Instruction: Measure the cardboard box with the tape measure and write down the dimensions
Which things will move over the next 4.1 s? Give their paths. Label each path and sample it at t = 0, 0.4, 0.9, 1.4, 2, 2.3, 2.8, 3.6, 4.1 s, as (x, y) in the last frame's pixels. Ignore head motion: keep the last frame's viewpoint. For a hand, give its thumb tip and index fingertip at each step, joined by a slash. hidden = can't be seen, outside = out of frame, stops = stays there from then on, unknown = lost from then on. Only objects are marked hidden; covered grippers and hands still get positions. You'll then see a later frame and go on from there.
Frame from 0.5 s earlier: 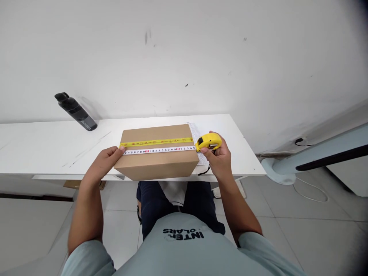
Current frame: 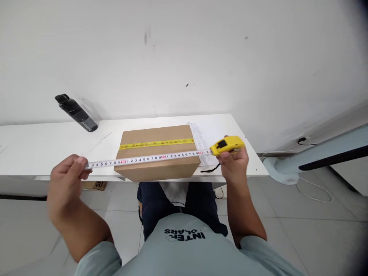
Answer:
brown cardboard box: (157, 153) (157, 153) (157, 153) (157, 153) (157, 153) (157, 153) (157, 153) (167, 148) (167, 152)
yellow tape measure: (228, 145) (206, 197) (192, 174) (199, 169) (204, 172) (228, 160) (188, 192) (202, 191) (212, 198)
left hand: (82, 156)/(82, 170) (167, 109)/(161, 116) (183, 119)/(173, 123) (187, 122)/(179, 126) (179, 101)/(172, 113) (139, 126)/(131, 144) (178, 190)/(176, 203) (133, 177)/(134, 172) (130, 171)/(129, 165)

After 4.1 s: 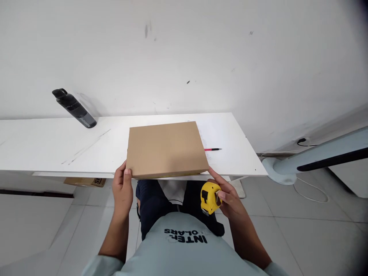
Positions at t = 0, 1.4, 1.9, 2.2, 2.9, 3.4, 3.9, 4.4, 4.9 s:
yellow tape measure: (210, 197) (216, 173) (198, 172) (197, 163) (200, 181) (203, 180) (194, 179) (207, 168) (200, 204)
left hand: (128, 169)/(128, 162) (174, 115)/(174, 120) (181, 125)/(179, 128) (195, 129)/(183, 127) (198, 131)/(188, 129) (198, 130)/(189, 129) (196, 129)/(186, 123) (185, 112)/(176, 120) (193, 187)/(183, 189)
right hand: (216, 189)/(205, 169) (206, 182)/(262, 184) (190, 179)/(216, 168) (190, 172)/(207, 156) (195, 191)/(201, 182) (194, 190)/(204, 183) (186, 192)/(203, 171) (204, 182)/(213, 164) (201, 216)/(201, 199)

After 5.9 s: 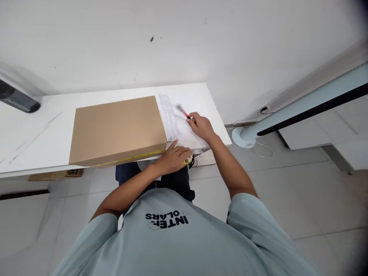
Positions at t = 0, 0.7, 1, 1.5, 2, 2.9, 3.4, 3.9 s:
red and black pen: (185, 113) (196, 130) (202, 127) (201, 124) (201, 121) (195, 126) stops
left hand: (186, 162)/(192, 157) (182, 161)/(186, 161) (171, 159)/(170, 158) unknown
right hand: (186, 122)/(185, 122) (180, 128)/(184, 132) (185, 125)/(188, 130) unknown

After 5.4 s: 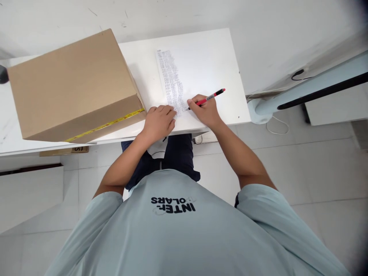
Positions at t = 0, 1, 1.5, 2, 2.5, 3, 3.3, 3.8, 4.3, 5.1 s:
yellow tape measure: hidden hidden hidden (124, 165) (107, 176) (98, 175) (108, 152) (115, 169) (99, 171) (137, 82)
red and black pen: (206, 99) (208, 99) (208, 104) (178, 96) stops
left hand: (173, 120)/(176, 114) (173, 121)/(176, 115) (169, 122)/(174, 117) (130, 166)/(136, 163) (44, 182)/(90, 161) (69, 194)/(79, 165) (111, 172)/(91, 157) (77, 177)/(94, 171) (52, 181)/(82, 183) (19, 135)/(30, 139)
right hand: (187, 101)/(193, 109) (187, 100)/(195, 109) (195, 94)/(192, 96) (187, 94)/(186, 88) (126, 178)/(107, 181) (116, 189)/(107, 152) (121, 144)/(112, 127) (119, 192)/(116, 143) (108, 179)/(95, 163) (147, 85)/(152, 61)

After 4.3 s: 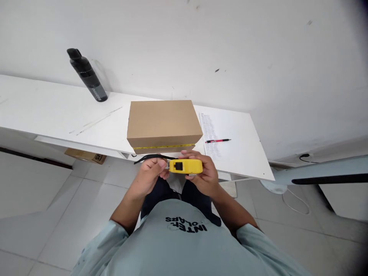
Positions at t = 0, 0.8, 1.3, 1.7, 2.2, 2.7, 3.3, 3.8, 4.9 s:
brown cardboard box: (163, 126) (163, 126) (163, 126) (163, 126) (163, 126) (163, 126) (166, 127) (177, 157) (177, 157)
yellow tape measure: (186, 166) (212, 124) (213, 124) (221, 121) (188, 167) (199, 168) (189, 163) (234, 130) (223, 134)
left hand: (165, 161)/(157, 174) (125, 130)/(123, 135) (131, 128)/(126, 135) (112, 127)/(109, 140) (182, 166)/(175, 176) (122, 126)/(125, 131) (133, 116)/(130, 114) (149, 142)/(132, 118) (135, 155)/(135, 150)
right hand: (185, 176)/(190, 160) (215, 127)/(217, 116) (215, 128)/(216, 116) (225, 125)/(226, 113) (189, 176)/(190, 159) (204, 166)/(201, 156) (194, 152)/(187, 140) (239, 132)/(236, 123) (219, 142)/(232, 129)

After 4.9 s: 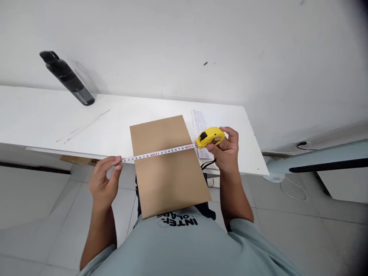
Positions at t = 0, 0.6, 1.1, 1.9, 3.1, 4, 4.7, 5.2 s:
brown cardboard box: (168, 165) (168, 165) (168, 165) (167, 144) (164, 140) (166, 138) (172, 139) (172, 135)
yellow tape measure: (210, 137) (209, 134) (210, 129) (204, 126) (204, 174) (211, 181) (208, 184) (209, 177)
left hand: (120, 165)/(120, 160) (127, 163)/(136, 148) unknown
right hand: (206, 145)/(220, 130) (204, 144)/(215, 128) (204, 138)/(216, 124) (199, 135)/(207, 118) (211, 181)/(195, 168) (219, 190)/(199, 165) (216, 193)/(196, 166) (216, 186)/(198, 159)

